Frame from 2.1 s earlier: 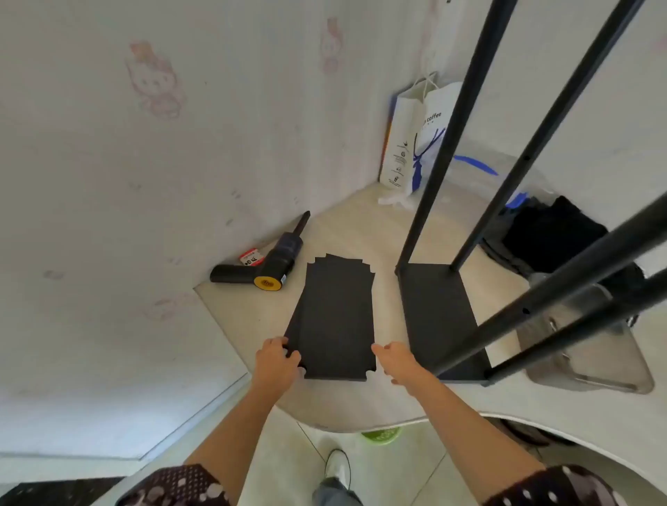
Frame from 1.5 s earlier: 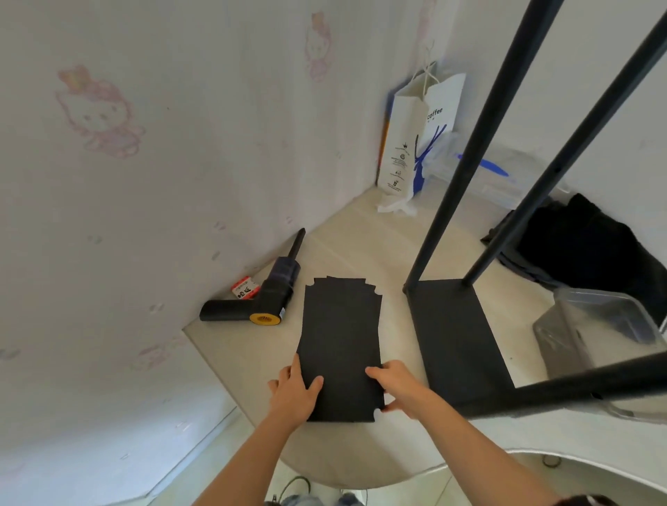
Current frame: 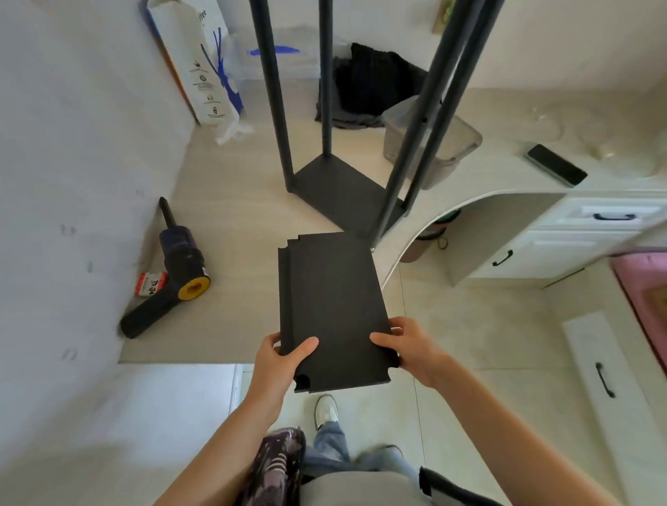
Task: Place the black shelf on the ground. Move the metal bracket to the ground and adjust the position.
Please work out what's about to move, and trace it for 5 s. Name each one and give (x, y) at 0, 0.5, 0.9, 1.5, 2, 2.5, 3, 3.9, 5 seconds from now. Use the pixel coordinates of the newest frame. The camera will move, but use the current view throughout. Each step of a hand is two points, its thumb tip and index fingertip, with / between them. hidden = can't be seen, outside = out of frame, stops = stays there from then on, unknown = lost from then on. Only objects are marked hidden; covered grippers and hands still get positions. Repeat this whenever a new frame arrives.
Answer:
stack of black shelf panels: (336, 311) (461, 394) (622, 481) outside (655, 487) (537, 450) (514, 434) (506, 425) (506, 425)
left hand: (314, 338)/(291, 332) (436, 420)/(408, 397) (600, 496)/(549, 453) outside/(657, 451) (639, 474)/(602, 447) (523, 442)/(500, 426) (499, 432)/(486, 423) (488, 435)/(482, 426) (582, 463)/(579, 448)
right hand: (369, 337)/(377, 328) (496, 446)/(495, 434) outside outside outside (548, 479)/(549, 480) (524, 461)/(527, 460) (520, 475)/(519, 475) (644, 460)/(629, 444)

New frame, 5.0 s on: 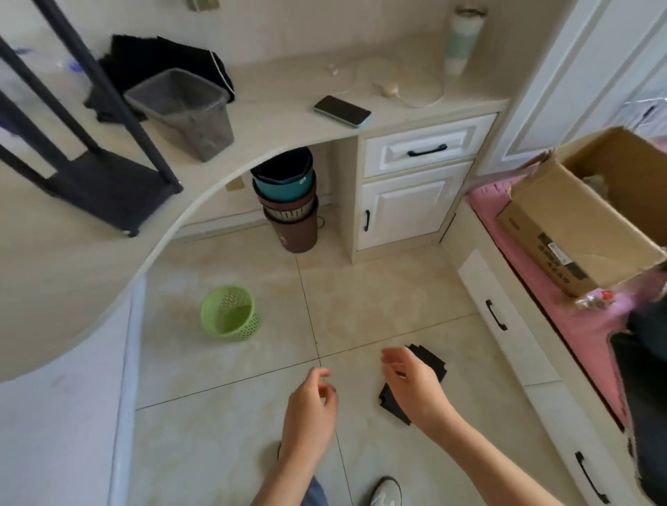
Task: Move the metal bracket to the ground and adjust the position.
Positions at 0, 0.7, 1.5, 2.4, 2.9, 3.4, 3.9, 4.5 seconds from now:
black four-pole metal shelf frame: (113, 190) (113, 190) (113, 190) (119, 179) (99, 193) (103, 244) (131, 305) (308, 404)
left hand: (328, 387)/(331, 372) (44, 348)/(36, 327) outside outside outside outside outside (251, 79)/(259, 142)
right hand: (385, 363)/(380, 352) (127, 301)/(129, 288) (47, 69)/(53, 57) outside outside outside outside (464, 148)/(504, 94)

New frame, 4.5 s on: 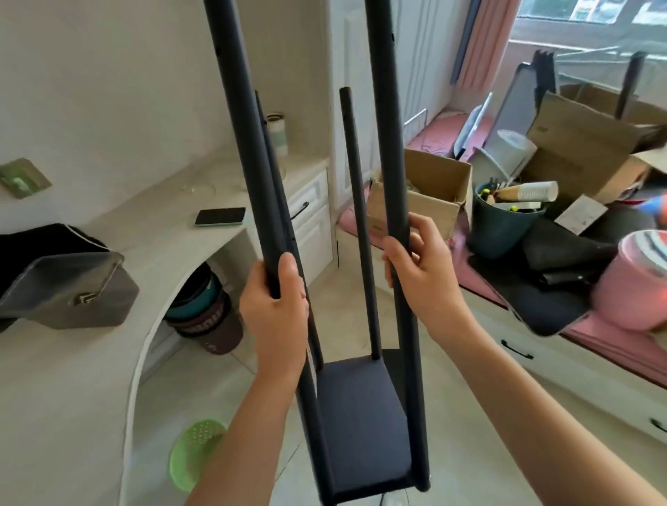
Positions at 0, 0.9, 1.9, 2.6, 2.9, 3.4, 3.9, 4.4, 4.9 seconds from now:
black four-pole metal shelf frame: (365, 426) (467, 397) (532, 419) (498, 399) (489, 398) (487, 400) (484, 402) (478, 398) (478, 398)
left hand: (287, 257)/(295, 281) (506, 261)/(491, 280) (559, 342)/(563, 332) (519, 371)/(521, 366) (511, 380)/(518, 377) (515, 408)/(514, 398) (506, 428)/(512, 416) (521, 413)/(530, 401) (465, 404)/(469, 395)
right hand: (385, 239)/(390, 220) (579, 262)/(586, 255) (622, 348)/(620, 335) (575, 384)/(575, 372) (571, 396)/(566, 386) (568, 418)/(567, 409) (578, 446)/(567, 431) (598, 425)/(584, 411) (514, 387)/(505, 384)

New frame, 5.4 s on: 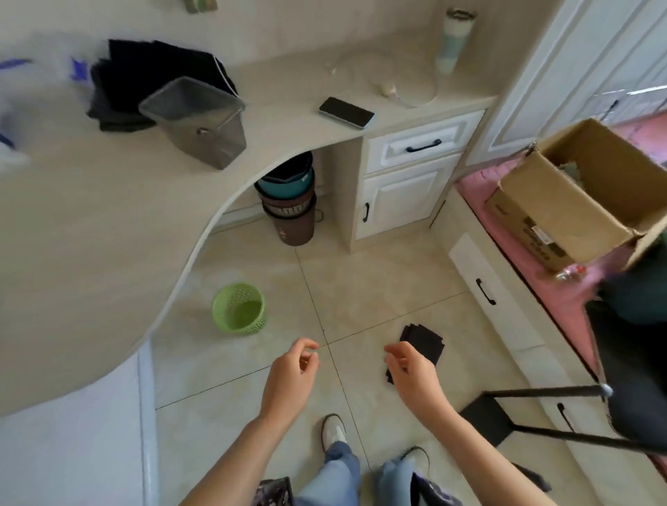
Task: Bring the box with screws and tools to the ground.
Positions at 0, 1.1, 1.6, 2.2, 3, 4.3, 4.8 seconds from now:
translucent gray plastic box of screws and tools: (198, 121) (198, 121) (198, 121) (212, 141) (235, 149) (434, 337) (532, 427)
left hand: (314, 355)/(320, 351) (193, 198)/(193, 187) (141, 97)/(147, 96) (161, 85)/(157, 84) (181, 93)/(181, 96) (412, 266)/(413, 261) (537, 349)/(544, 346)
right hand: (388, 355)/(382, 348) (238, 170)/(233, 172) (223, 128)/(223, 133) (226, 118)/(225, 131) (252, 124)/(251, 131) (501, 366)/(506, 368) outside

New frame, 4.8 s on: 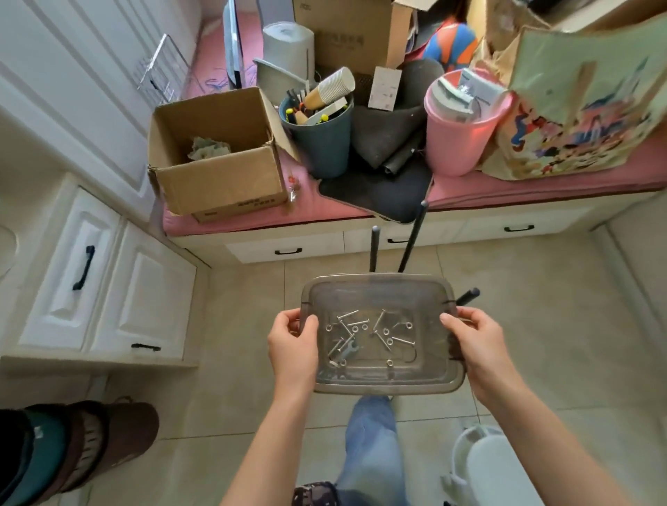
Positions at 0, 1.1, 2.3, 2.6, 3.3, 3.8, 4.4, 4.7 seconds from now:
translucent gray plastic box of screws and tools: (380, 334) (502, 223) (583, 273) (530, 299) (481, 312) (482, 311) (479, 306) (478, 303)
left hand: (311, 317)/(310, 313) (445, 204)/(448, 199) (535, 278)/(532, 272) (501, 301)/(494, 290) (471, 329)/(467, 330) (465, 317)/(457, 314) (463, 310)/(466, 310) (462, 309)/(465, 308)
right hand: (442, 316)/(444, 312) (556, 213)/(557, 211) (621, 255)/(625, 252) (555, 282)/(556, 279) (485, 286)/(483, 284) (502, 300)/(508, 295) (495, 312)/(496, 302) (494, 307)/(493, 298)

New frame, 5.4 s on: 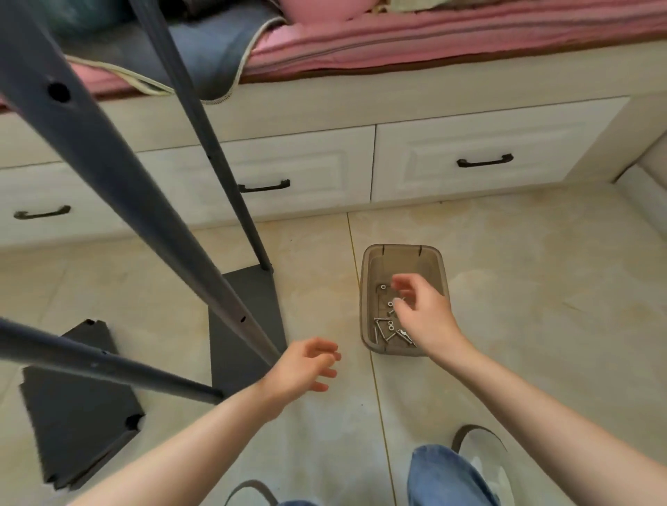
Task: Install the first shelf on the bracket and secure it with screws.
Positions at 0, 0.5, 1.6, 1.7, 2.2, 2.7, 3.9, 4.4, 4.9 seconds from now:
black four-pole metal shelf frame: (246, 334) (246, 334) (246, 334) (270, 321) (251, 321) (254, 335) (206, 356) (180, 382) (158, 400)
left hand: (329, 354)/(337, 347) (215, 409)/(225, 404) (189, 341)/(182, 342) (205, 341)/(200, 339) (242, 324)/(249, 313) (281, 322)/(282, 287) (18, 299)/outside outside outside
right hand: (397, 299)/(391, 279) (251, 332)/(253, 305) (255, 259)/(253, 250) (265, 246)/(267, 234) (285, 214)/(283, 197) (209, 281)/(240, 218) (260, 213)/(277, 199) (256, 204)/(273, 191) (200, 317)/(245, 303)

